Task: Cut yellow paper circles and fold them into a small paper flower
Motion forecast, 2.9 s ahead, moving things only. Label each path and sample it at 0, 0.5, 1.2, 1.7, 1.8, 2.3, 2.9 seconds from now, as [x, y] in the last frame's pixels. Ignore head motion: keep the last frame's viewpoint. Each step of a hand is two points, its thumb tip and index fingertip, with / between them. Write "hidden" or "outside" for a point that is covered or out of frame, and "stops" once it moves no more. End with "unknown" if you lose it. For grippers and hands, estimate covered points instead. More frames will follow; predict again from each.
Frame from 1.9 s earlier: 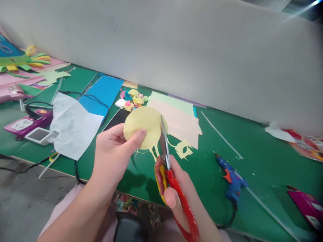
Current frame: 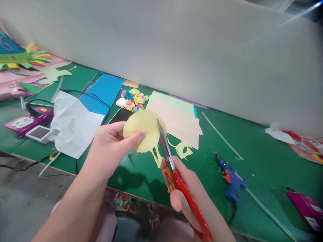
yellow paper circle: [144, 130] [144, 131] [145, 134] [147, 137] [147, 137] [146, 136] [173, 173]
scissors with red and yellow handles: [173, 172] [175, 173] [180, 175] [184, 177] [185, 177] [186, 177] [202, 161]
left hand: [145, 131]/[140, 133] [145, 132]/[142, 134] [147, 136]/[143, 141] [150, 138]/[144, 144] [150, 138]/[144, 144] [148, 136]/[143, 142] [171, 171]/[162, 179]
right hand: [177, 201]/[162, 171] [161, 192]/[163, 172] [182, 202]/[171, 177] [171, 195]/[176, 182] [169, 194]/[176, 182] [183, 177]/[176, 181] [180, 164]/[186, 155]

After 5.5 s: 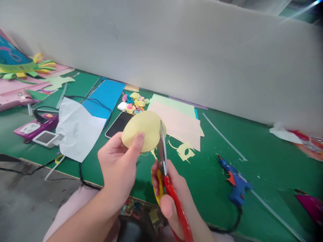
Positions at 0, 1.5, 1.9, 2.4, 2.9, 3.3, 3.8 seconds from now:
right hand: [168, 209]/[152, 173] [165, 208]/[154, 174] [164, 210]/[152, 171] [169, 202]/[154, 171] [168, 206]/[152, 172] [170, 209]/[155, 174] [168, 212]/[157, 177]

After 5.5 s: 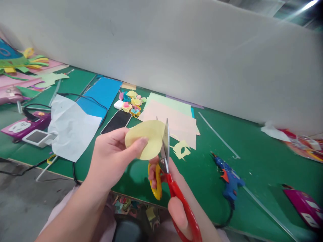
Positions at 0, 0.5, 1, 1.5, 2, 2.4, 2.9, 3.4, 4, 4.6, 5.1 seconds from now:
yellow paper circle: [146, 139] [148, 141] [147, 141] [144, 141] [143, 142] [141, 143] [140, 145] [140, 148] [146, 154] [152, 159] [160, 166]
scissors with red and yellow handles: hidden hidden [167, 173] [167, 173] [169, 175] [171, 176] [173, 178] [177, 181] [185, 186] [189, 190] [189, 190]
left hand: [146, 138]/[139, 147] [149, 140]/[143, 149] [148, 139]/[142, 146] [145, 140]/[141, 144] [144, 140]/[137, 146] [144, 140]/[135, 148] [142, 143]/[131, 152] [143, 148]/[136, 153] [148, 152]/[143, 156] [151, 158]/[146, 160] [162, 164]/[153, 169]

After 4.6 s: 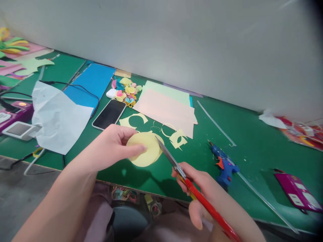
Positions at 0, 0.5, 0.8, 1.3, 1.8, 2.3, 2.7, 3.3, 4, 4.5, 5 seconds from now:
yellow paper circle: [145, 149] [153, 156] [157, 157] [159, 157] [160, 157] [159, 158] [160, 158] [160, 161] [178, 174] [181, 173] [178, 171]
scissors with red and yellow handles: [184, 178] [183, 178] [186, 178] [189, 179] [193, 182] [194, 183] [196, 184] [200, 187] [210, 164] [219, 167] [215, 166]
left hand: [144, 147]/[139, 150] [155, 153]/[146, 159] [161, 155]/[153, 160] [163, 155]/[159, 159] [164, 156]/[158, 159] [162, 157]/[154, 161] [162, 158]/[150, 159] [162, 161]/[153, 163] [184, 176]/[173, 177] [191, 172]/[183, 171] [188, 171]/[179, 170]
right hand: [171, 181]/[175, 184] [175, 186]/[171, 178] [171, 210]/[170, 177] [175, 203]/[176, 180] [181, 197]/[178, 182] [181, 196]/[179, 184] [183, 193]/[187, 189] [190, 186]/[194, 193] [187, 172]/[194, 162] [192, 172]/[202, 162] [190, 170]/[199, 161]

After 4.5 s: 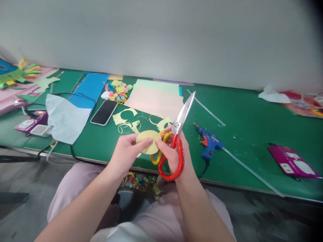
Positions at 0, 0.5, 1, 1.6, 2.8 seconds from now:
yellow paper circle: [148, 142] [146, 140] [137, 133] [124, 128] [123, 128]
scissors with red and yellow handles: [176, 134] [173, 133] [174, 132] [144, 149] [145, 149]
left hand: [154, 139]/[152, 141] [152, 139]/[149, 141] [141, 131]/[139, 131] [126, 123]/[124, 125] [126, 123]/[125, 124]
right hand: [156, 140]/[165, 133] [154, 138]/[162, 132] [161, 138]/[163, 130] [140, 180]/[136, 145] [141, 179]/[136, 145]

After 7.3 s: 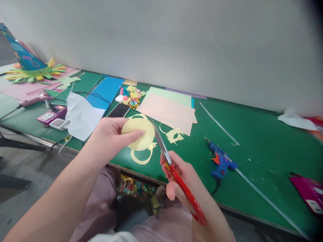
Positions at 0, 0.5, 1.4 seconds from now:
scissors with red and yellow handles: [170, 165] [173, 167] [159, 159]
right hand: [170, 194]/[164, 169] [162, 193]/[167, 170] [143, 179]/[149, 149]

